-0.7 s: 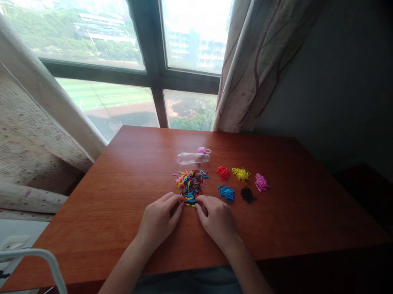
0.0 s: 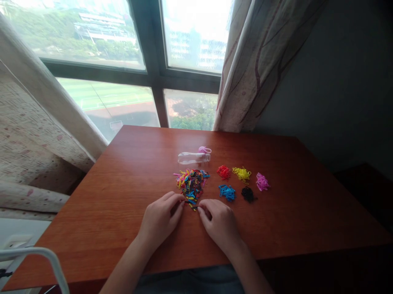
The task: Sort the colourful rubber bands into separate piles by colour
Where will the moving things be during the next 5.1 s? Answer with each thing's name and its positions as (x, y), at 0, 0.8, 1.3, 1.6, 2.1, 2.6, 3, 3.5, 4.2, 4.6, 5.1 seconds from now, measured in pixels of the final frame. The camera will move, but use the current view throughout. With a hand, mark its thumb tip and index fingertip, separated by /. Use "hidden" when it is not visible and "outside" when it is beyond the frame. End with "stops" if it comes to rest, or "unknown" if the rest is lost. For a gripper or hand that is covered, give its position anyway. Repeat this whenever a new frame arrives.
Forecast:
black rubber band: (195, 207) (198, 209) (247, 192) hidden hidden hidden hidden hidden hidden hidden hidden
blue rubber band: hidden hidden hidden (191, 200) (191, 199) (191, 199) (221, 188) (223, 189) hidden hidden hidden
left hand: (182, 204)/(185, 204) (187, 202)/(189, 203) (186, 205)/(188, 205) (186, 205)/(188, 205) (186, 205)/(189, 203) (186, 204)/(188, 203) (215, 193)/(218, 195) (219, 194)/(221, 194) (184, 204)/(186, 204) stops
right hand: (202, 208)/(200, 212) (206, 210)/(203, 215) (250, 197)/(249, 198) (256, 195)/(256, 196) (217, 211)/(213, 212) (216, 212)/(212, 214) (217, 211)/(213, 216) (218, 211)/(214, 217) (216, 212)/(211, 214) (203, 214)/(199, 217) (191, 215)/(191, 218)

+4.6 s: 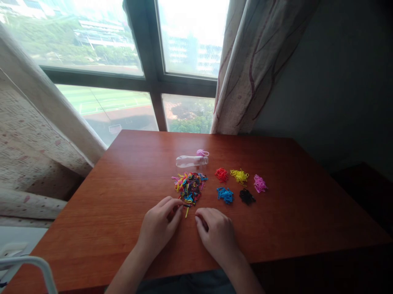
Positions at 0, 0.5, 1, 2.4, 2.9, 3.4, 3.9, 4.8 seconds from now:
yellow rubber band: (187, 212) (186, 212) (208, 202) hidden hidden hidden hidden hidden
red rubber band: hidden hidden hidden (184, 204) (184, 204) (179, 205) (176, 209) (179, 217)
left hand: (181, 208)/(184, 208) (180, 209)/(183, 208) (180, 209)/(183, 208) (180, 209)/(183, 209) (180, 208)/(184, 204) (178, 206)/(181, 200) (174, 207)/(176, 206) (172, 218)/(173, 220)
right hand: (201, 217)/(197, 220) (189, 219)/(189, 221) (214, 206)/(211, 209) (211, 207)/(206, 208) (205, 214)/(199, 216) stops

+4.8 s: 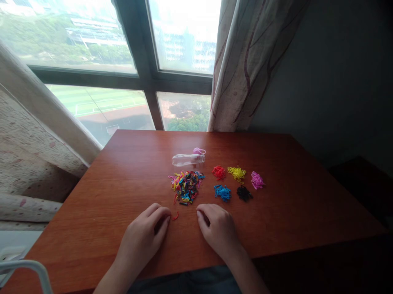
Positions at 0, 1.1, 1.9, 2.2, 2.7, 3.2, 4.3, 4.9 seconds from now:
red rubber band: (176, 216) (219, 167) hidden hidden hidden hidden hidden hidden
left hand: (169, 217)/(170, 220) (216, 169)/(215, 171) (190, 189)/(192, 190) (176, 201)/(178, 203) (174, 204)/(176, 206) stops
right hand: (202, 213)/(197, 215) (201, 212)/(196, 214) (202, 213)/(197, 214) (202, 211)/(197, 213) (201, 207)/(196, 209) (195, 209)/(189, 208) (190, 208)/(188, 210) (189, 207)/(187, 211)

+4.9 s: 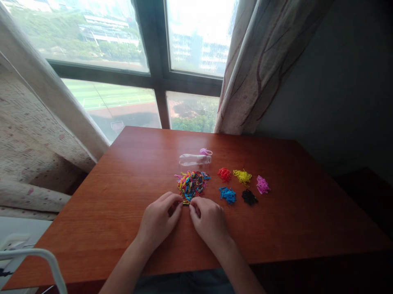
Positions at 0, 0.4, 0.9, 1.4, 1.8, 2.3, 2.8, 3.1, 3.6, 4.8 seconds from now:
black rubber band: (187, 205) (186, 205) (191, 211) (251, 200) hidden hidden hidden hidden hidden hidden
right hand: (194, 206)/(192, 210) (193, 207)/(191, 209) (198, 213)/(196, 217) (255, 202)/(255, 205) (248, 204)/(246, 205) (209, 207)/(205, 211) (209, 209)/(205, 213) (208, 206)/(203, 202) (205, 201)/(202, 200) (197, 208)/(193, 207)

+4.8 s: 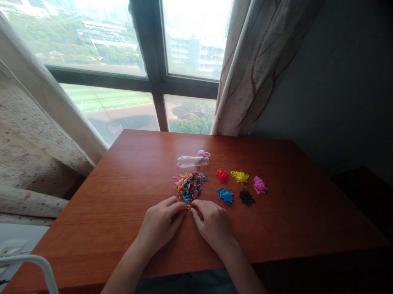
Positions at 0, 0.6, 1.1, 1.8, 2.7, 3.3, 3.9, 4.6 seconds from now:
yellow rubber band: (189, 206) (188, 210) (246, 179) hidden hidden hidden hidden hidden
red rubber band: (184, 210) (182, 206) (182, 205) (183, 205) (196, 201) (222, 172) (222, 173) hidden
left hand: (182, 211)/(187, 211) (181, 208)/(184, 205) (181, 207)/(185, 206) (181, 208)/(185, 206) (196, 202)/(195, 206) (218, 172)/(220, 173) (217, 173)/(220, 174) (195, 191)/(197, 193)
right hand: (195, 210)/(191, 209) (195, 213)/(192, 216) (251, 180)/(250, 182) (240, 191)/(236, 190) (214, 212)/(209, 212) stops

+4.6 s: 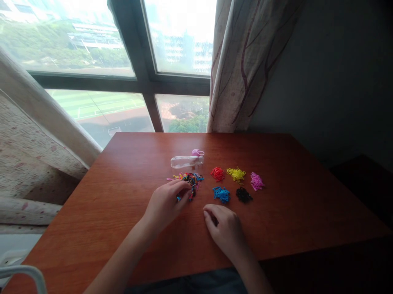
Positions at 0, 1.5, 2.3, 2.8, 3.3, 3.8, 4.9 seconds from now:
pink rubber band: hidden (194, 193) (251, 193) (255, 192) (252, 184) hidden hidden
left hand: (188, 193)/(191, 194) (179, 213)/(183, 213) (179, 212)/(182, 212) (179, 213)/(182, 213) (179, 212)/(182, 213) (179, 213)/(182, 212) (176, 206)/(178, 202)
right hand: (209, 213)/(203, 214) (198, 196)/(195, 189) (252, 199)/(252, 192) (257, 197)/(256, 194) (251, 186)/(250, 188) (255, 197)/(254, 198) (205, 212)/(200, 213)

